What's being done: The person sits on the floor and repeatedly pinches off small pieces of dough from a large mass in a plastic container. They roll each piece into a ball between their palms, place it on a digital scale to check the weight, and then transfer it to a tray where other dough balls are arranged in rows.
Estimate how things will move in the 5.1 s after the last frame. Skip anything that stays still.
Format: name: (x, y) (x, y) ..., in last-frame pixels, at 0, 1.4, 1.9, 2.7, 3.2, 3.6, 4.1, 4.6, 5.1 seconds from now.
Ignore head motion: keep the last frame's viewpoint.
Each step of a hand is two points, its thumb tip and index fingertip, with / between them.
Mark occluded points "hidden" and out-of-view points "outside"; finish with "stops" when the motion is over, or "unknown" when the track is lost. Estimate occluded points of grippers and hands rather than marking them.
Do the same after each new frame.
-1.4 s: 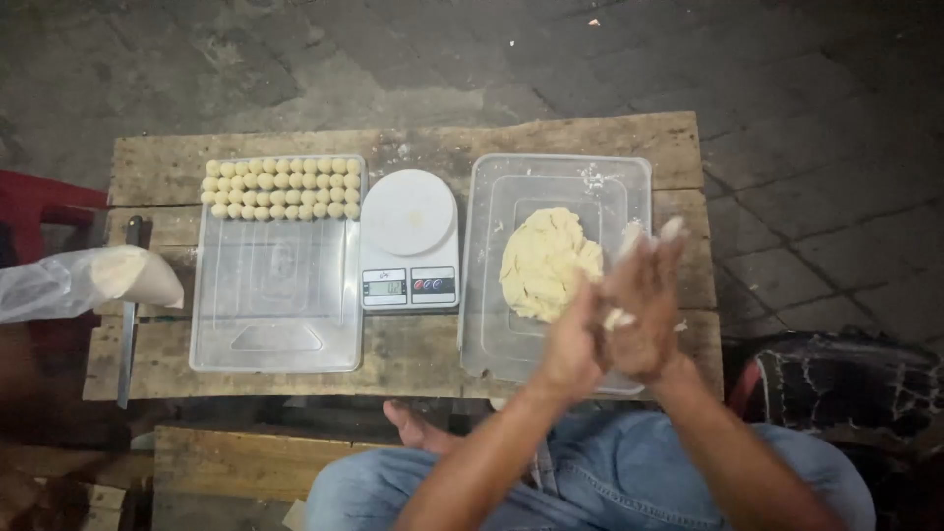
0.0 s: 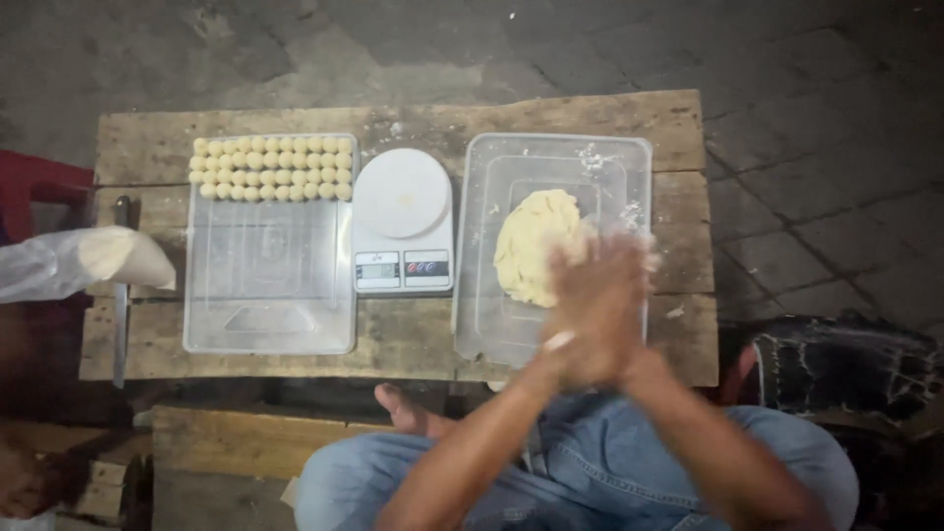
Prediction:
small dough ball: hidden hidden hidden (231, 307) (198, 179) (192, 187) (178, 190) stops
left hand: (563, 341)/(564, 279) (529, 470)/(567, 420) outside/(525, 477) (241, 304)/(227, 293) (192, 192)/(181, 173) (188, 196)/(186, 180) (274, 247)/(241, 225) (408, 224)/(329, 195) (404, 220)/(334, 195)
right hand: (620, 319)/(627, 253) (555, 526)/(554, 463) outside (703, 336)/(705, 312) (715, 328)/(707, 312) (700, 315)/(685, 307) (690, 311)/(690, 298) (669, 313)/(671, 295) (656, 312)/(666, 290)

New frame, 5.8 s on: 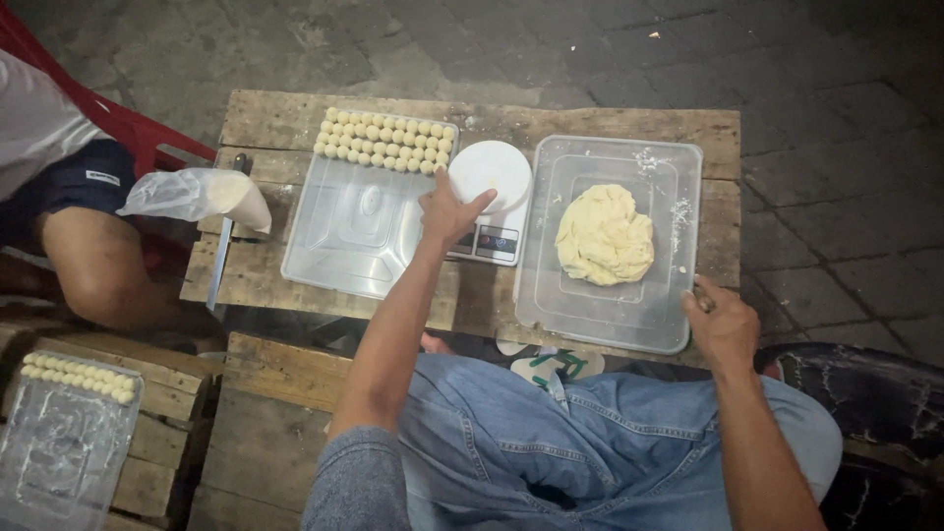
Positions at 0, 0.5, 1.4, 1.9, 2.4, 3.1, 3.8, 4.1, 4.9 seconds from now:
large yellow dough mass: (605, 235) (615, 234) (624, 232) (628, 234) (620, 226) (627, 196) (618, 225) (618, 204) (618, 236)
clear plastic dough container: (611, 242) (622, 242) (631, 240) (634, 239) (627, 232) stops
left hand: (494, 185)/(441, 168) (451, 227)/(421, 210) (439, 260)/(438, 263) (539, 285)/(534, 270) (624, 362)/(636, 334) (616, 364)/(637, 335) (624, 350)/(626, 338) (623, 353)/(644, 331) (628, 342)/(620, 339)
right hand: (690, 296)/(699, 282) (698, 302)/(711, 284) (708, 300)/(718, 284) (711, 297)/(719, 282) (592, 288)/(625, 230) (615, 175)/(641, 159) (576, 284)/(599, 226) (573, 188)/(601, 156) (597, 296)/(606, 257)

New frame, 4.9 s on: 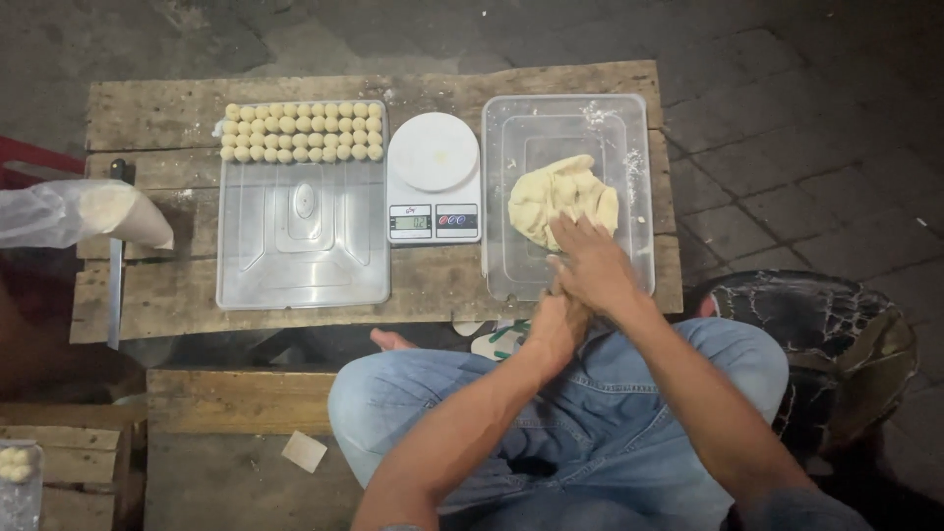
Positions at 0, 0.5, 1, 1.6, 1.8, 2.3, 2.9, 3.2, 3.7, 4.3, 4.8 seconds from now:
small dough ball: hidden hidden hidden hidden hidden hidden (613, 234) (630, 231) (585, 216) (433, 149) (426, 155)
left hand: (586, 306)/(578, 304) (589, 314)/(601, 290) (589, 314)/(600, 288) (588, 311)/(588, 299) (584, 295)/(586, 289) (587, 257)/(603, 218) (581, 252)/(601, 213) (580, 254)/(603, 208) (586, 220)/(582, 200) (441, 152)/(430, 140) (552, 310)/(543, 312)
right hand: (550, 265)/(553, 225) (517, 192)/(550, 146) (520, 165)/(556, 139) (580, 272)/(575, 240) (610, 244)/(612, 228) (612, 223)/(622, 208) (609, 236)/(617, 222) (637, 233)/(635, 218) (642, 229)/(600, 215) (642, 212)/(621, 230) (609, 221)/(615, 218)

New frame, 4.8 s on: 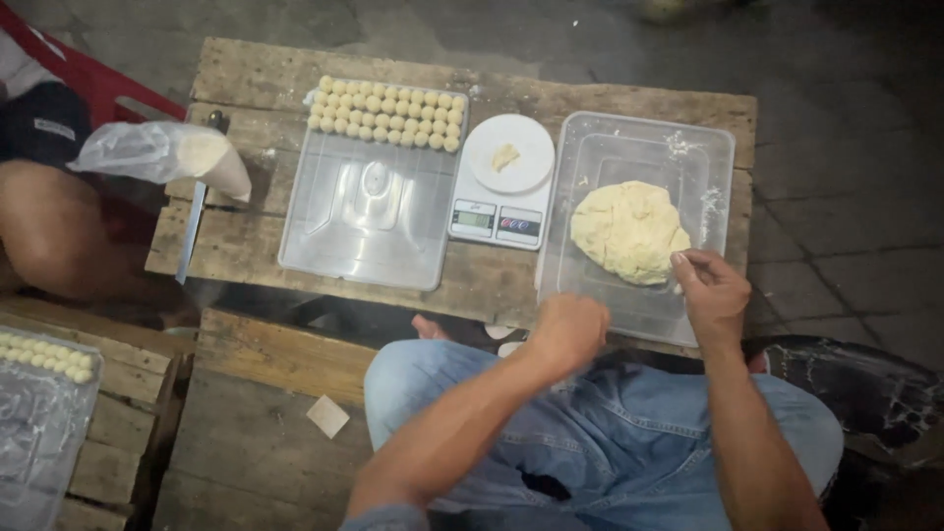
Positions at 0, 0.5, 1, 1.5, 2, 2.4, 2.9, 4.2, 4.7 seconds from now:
small dough ball: (504, 156) (504, 156) (525, 153) (618, 246) (640, 266) hidden hidden hidden hidden
left hand: (599, 334)/(589, 334) (588, 305)/(586, 317) (558, 265)/(558, 278) (618, 245)/(615, 233) (632, 238)/(617, 231) (639, 247)/(667, 254) (573, 211)/(636, 204) (603, 231)/(614, 214) (598, 205)/(618, 182)
right hand: (677, 256)/(683, 254) (529, 186)/(532, 168) (524, 150)/(526, 146) (630, 248)/(639, 240) (640, 276)/(648, 262) (631, 254)/(637, 199) (565, 288)/(573, 212) (553, 268)/(561, 199) (605, 217)/(591, 163)

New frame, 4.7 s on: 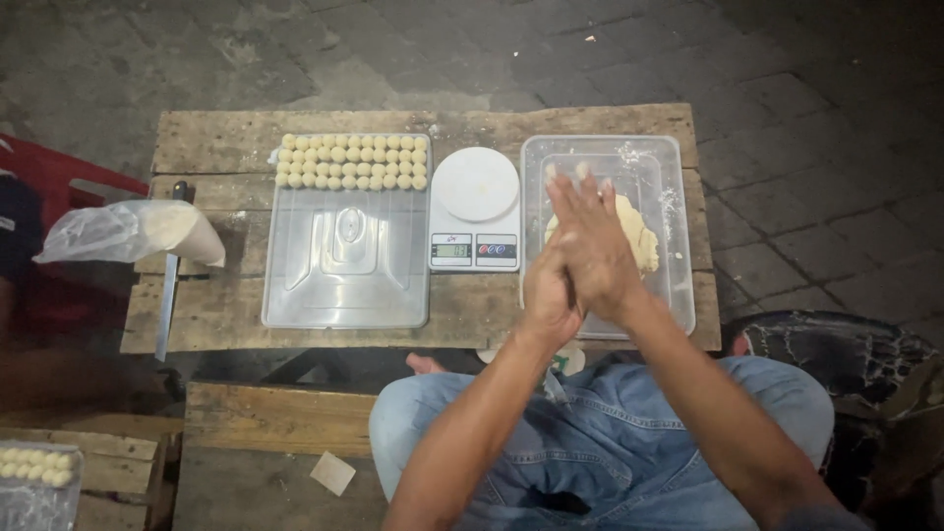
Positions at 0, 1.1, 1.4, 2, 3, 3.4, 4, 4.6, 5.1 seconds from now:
small dough ball: hidden (546, 255) (418, 182) (416, 193) stops
small lump of dough: hidden hidden hidden hidden (645, 265) (647, 267) (641, 266) (613, 260) (615, 267)
left hand: (564, 221)/(579, 196) (570, 257)/(565, 246) (421, 185)/(418, 172) (407, 203)/(402, 183) (618, 327)/(634, 280) (624, 335)/(628, 271) (636, 298)/(620, 258) (605, 260)/(600, 245) (606, 268)/(604, 252)
right hand: (572, 231)/(551, 183) (643, 280)/(647, 239) (683, 278)/(674, 257) (679, 272)/(663, 261) (638, 271)/(647, 257) (645, 272)/(654, 259) (672, 272)/(663, 258) (631, 281)/(651, 244) (624, 282)/(641, 267)

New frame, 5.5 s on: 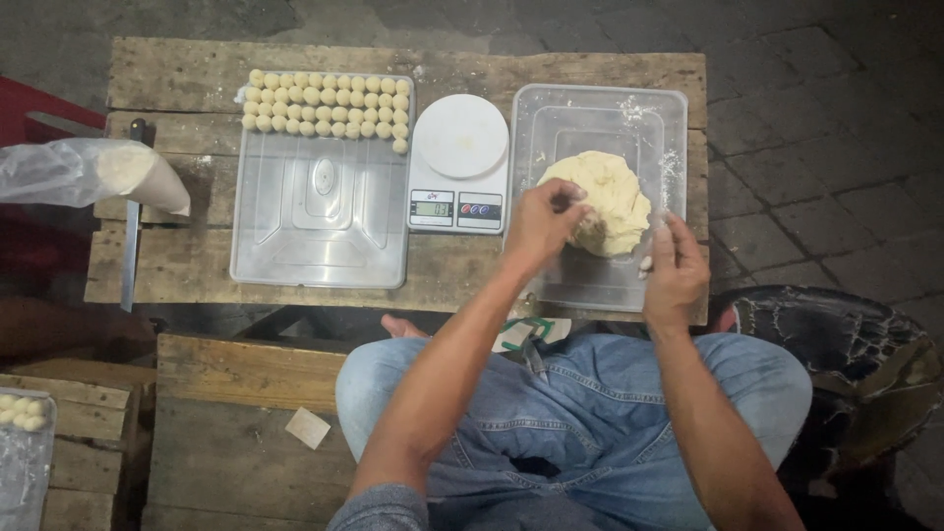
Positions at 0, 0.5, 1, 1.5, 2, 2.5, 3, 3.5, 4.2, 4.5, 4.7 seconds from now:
small lump of dough: (580, 204) (455, 145) (445, 150) (462, 141) (457, 153) stops
left hand: (584, 207)/(581, 194) (456, 140)/(448, 133) (454, 158)/(422, 140) (458, 137)/(449, 129) (408, 101)/(385, 82) (323, 140)/(328, 143) (333, 140)/(320, 137) (435, 136)/(426, 124) (481, 158)/(471, 142) (573, 211)/(573, 187) (623, 236)/(624, 212)
right hand: (655, 231)/(661, 215) (652, 227)/(646, 232) (644, 230)/(637, 235) (640, 230)/(635, 234) (637, 233)/(640, 230) (630, 233)/(628, 231) (632, 248)/(648, 233) (634, 241)/(646, 235) (642, 236)/(648, 229) (659, 234)/(664, 227) (655, 235)/(648, 222)

